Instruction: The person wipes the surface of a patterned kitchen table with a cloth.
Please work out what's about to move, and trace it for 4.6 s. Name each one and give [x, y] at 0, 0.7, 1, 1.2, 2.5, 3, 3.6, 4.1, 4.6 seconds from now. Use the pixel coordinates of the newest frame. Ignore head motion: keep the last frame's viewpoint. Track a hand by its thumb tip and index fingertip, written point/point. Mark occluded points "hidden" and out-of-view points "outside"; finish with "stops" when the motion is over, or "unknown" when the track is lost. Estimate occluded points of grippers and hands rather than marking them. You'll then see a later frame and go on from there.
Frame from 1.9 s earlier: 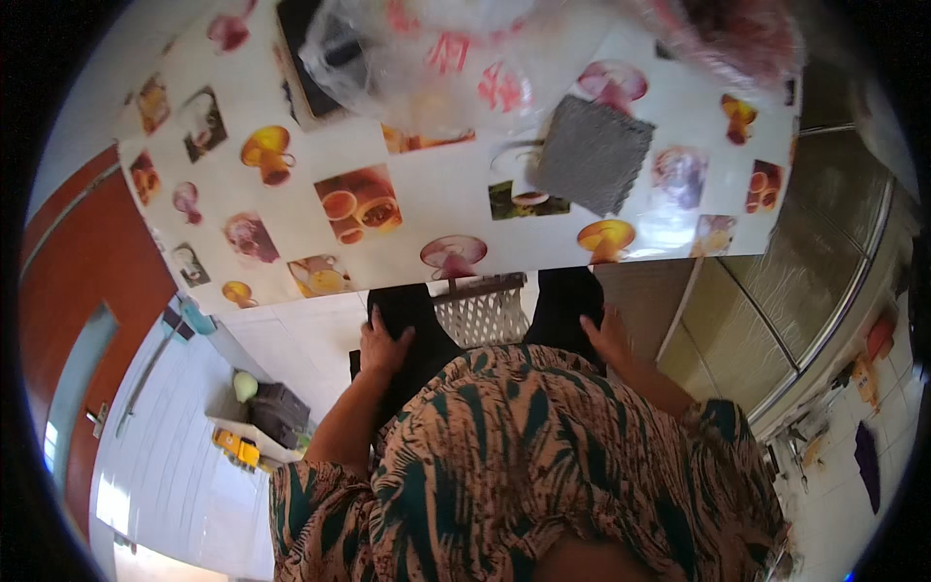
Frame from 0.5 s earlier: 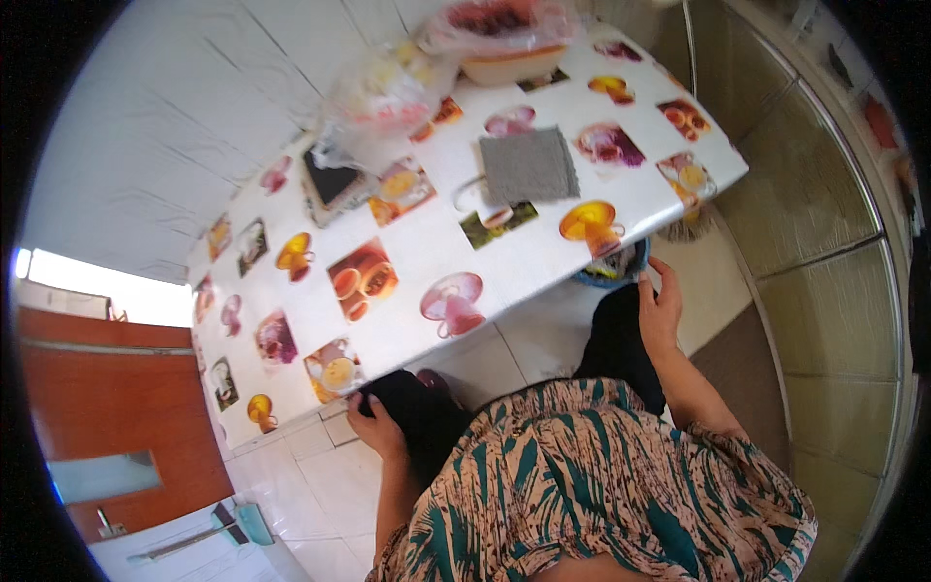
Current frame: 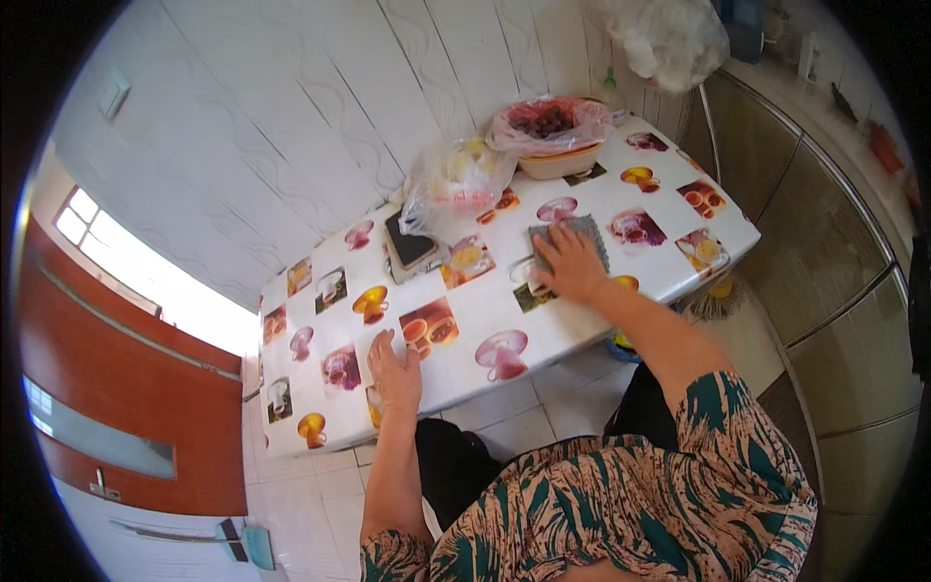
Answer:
gray cleaning cloth: [569, 249] [578, 280] [636, 269] [659, 239] [624, 281] [623, 280] [581, 290] [585, 253] [564, 212]
right hand: [538, 274]/[542, 237] [557, 318]/[551, 275] [621, 297]/[617, 259] [634, 248]/[646, 218] [598, 303]/[601, 265] [597, 303]/[600, 265] [559, 330]/[551, 292] [554, 278]/[560, 249] [534, 229]/[541, 203]

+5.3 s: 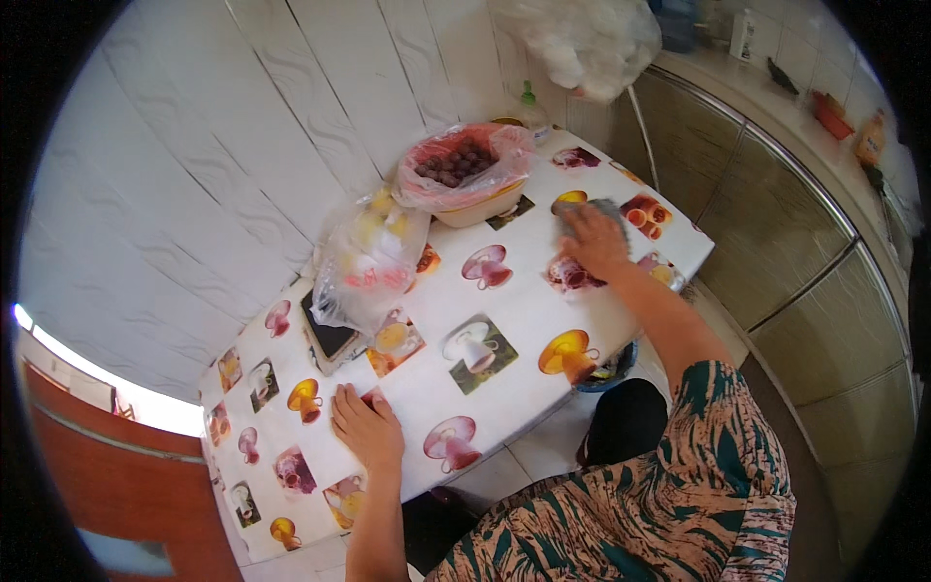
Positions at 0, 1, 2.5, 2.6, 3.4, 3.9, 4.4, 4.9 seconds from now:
gray cleaning cloth: [592, 230] [666, 250] [587, 165] [600, 170] [672, 273] [515, 396] [627, 319] [447, 432]
left hand: [376, 400]/[347, 388] [366, 395]/[339, 386] [360, 418]/[336, 404] [359, 418]/[336, 404] [367, 391]/[340, 383] [342, 392]/[336, 385] [313, 474]/[303, 459] [318, 473]/[305, 464]
right hand: [561, 241]/[567, 211] [638, 249]/[649, 223] [563, 170]/[568, 151] [580, 175]/[584, 156] [646, 282]/[660, 255] [491, 442]/[485, 400] [621, 347]/[612, 312] [449, 472]/[417, 448]

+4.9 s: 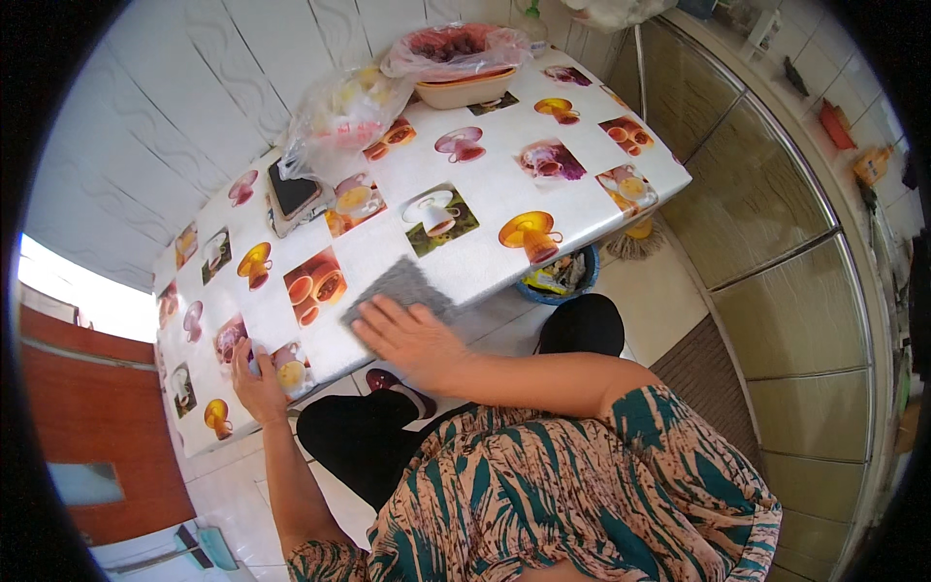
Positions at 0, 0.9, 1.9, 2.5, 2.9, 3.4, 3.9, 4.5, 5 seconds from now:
gray cleaning cloth: [397, 307] [499, 155] [460, 270] [378, 309] [458, 271] [303, 340] [314, 333] [253, 390] [288, 362]
left hand: [258, 353]/[247, 343] [266, 360]/[251, 348] [266, 353]/[252, 343] [264, 354]/[251, 341] [266, 353]/[252, 342] [253, 356]/[250, 344] [347, 326]/[312, 302] [275, 374]/[239, 368] [317, 354]/[290, 332]
right hand: [394, 355]/[363, 320] [461, 164]/[476, 135] [468, 323]/[425, 287] [401, 342]/[354, 340] [473, 299]/[426, 296] [331, 355]/[300, 315] [452, 253]/[443, 219] [453, 251]/[445, 219] [459, 245]/[446, 215]

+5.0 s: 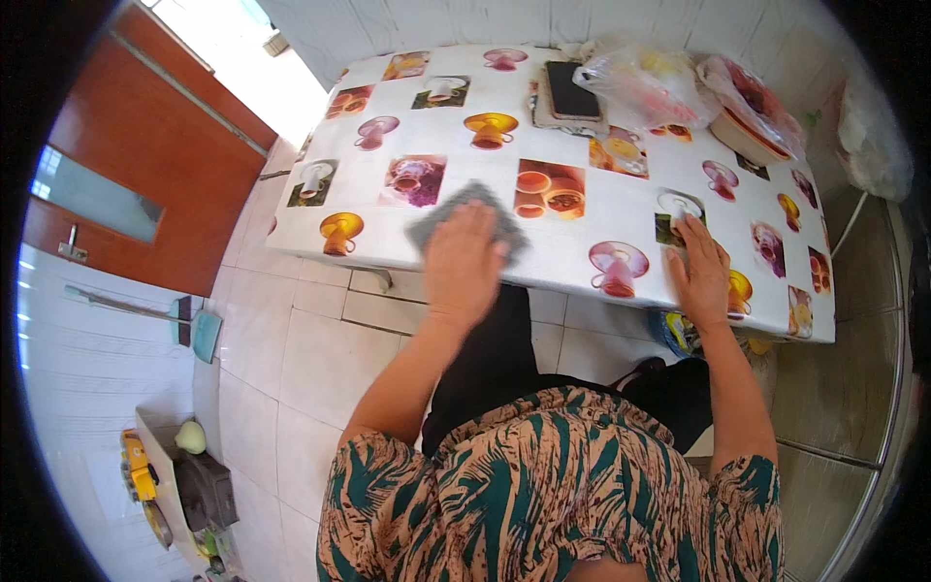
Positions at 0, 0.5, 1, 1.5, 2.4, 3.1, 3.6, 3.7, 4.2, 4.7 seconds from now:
gray cleaning cloth: [465, 233] [295, 224] [339, 240] [473, 252] [324, 198] [443, 187] [311, 185] [313, 168] [366, 81] [502, 69]
left hand: [499, 247]/[490, 210] [309, 205]/[282, 206] [348, 233]/[332, 244] [481, 245]/[460, 253] [357, 195]/[323, 181] [473, 200]/[446, 166] [327, 171]/[294, 175] [327, 155]/[296, 160] [380, 77]/[356, 72] [524, 73]/[503, 54]
right hand: [677, 255]/[683, 224] [681, 259]/[688, 226] [677, 256]/[686, 225] [675, 253]/[683, 222] [676, 258]/[685, 227] [679, 260]/[686, 227] [685, 270]/[691, 235] [686, 273]/[691, 238] [688, 285]/[695, 250] [683, 284]/[691, 244]

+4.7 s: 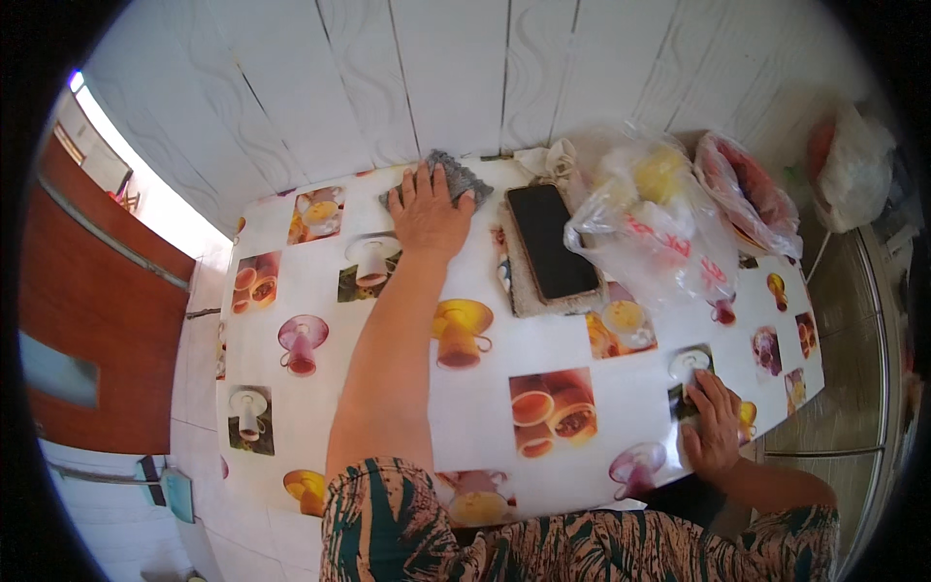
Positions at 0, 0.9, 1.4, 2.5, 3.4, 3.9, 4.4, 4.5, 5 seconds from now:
gray cleaning cloth: [436, 192] [495, 465] [414, 344] [441, 246] [262, 302] [486, 400] [302, 445] [274, 443] [550, 415]
left hand: [465, 196]/[433, 168] [513, 477]/[489, 434] [440, 355]/[395, 318] [468, 261]/[454, 222] [284, 299]/[258, 277] [513, 417]/[496, 368] [329, 450]/[293, 423] [290, 437]/[255, 419] [569, 435]/[555, 393]
right hand: [689, 429]/[695, 388] [679, 412]/[687, 378] unknown

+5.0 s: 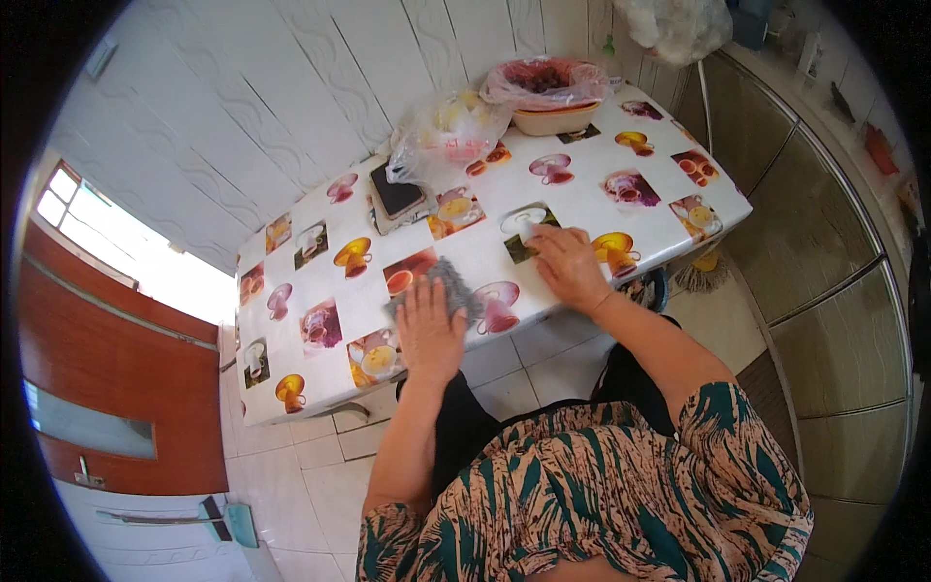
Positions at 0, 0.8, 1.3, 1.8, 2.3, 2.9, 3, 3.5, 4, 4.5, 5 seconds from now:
gray cleaning cloth: [433, 300] [468, 283] [654, 220] [464, 305] [652, 203] [539, 268] [581, 247] [591, 249] [496, 306] [526, 286] [585, 238]
left hand: [456, 313]/[432, 282] [361, 335]/[351, 318] [369, 333]/[358, 317] [368, 333]/[358, 317] [373, 330]/[361, 315] [366, 331]/[356, 315] [356, 343]/[341, 325] [324, 404]/[343, 395] [313, 411]/[304, 413] [395, 306]/[392, 285] [413, 306]/[400, 288]
right hand: [536, 265]/[531, 248] [460, 331]/[450, 293] [624, 239]/[638, 214] [468, 354]/[460, 328] [636, 219]/[642, 192] [544, 305]/[532, 268] [578, 276]/[571, 243] [569, 288]/[578, 245] [488, 367]/[477, 316] [513, 332]/[511, 289] [557, 271]/[567, 233]

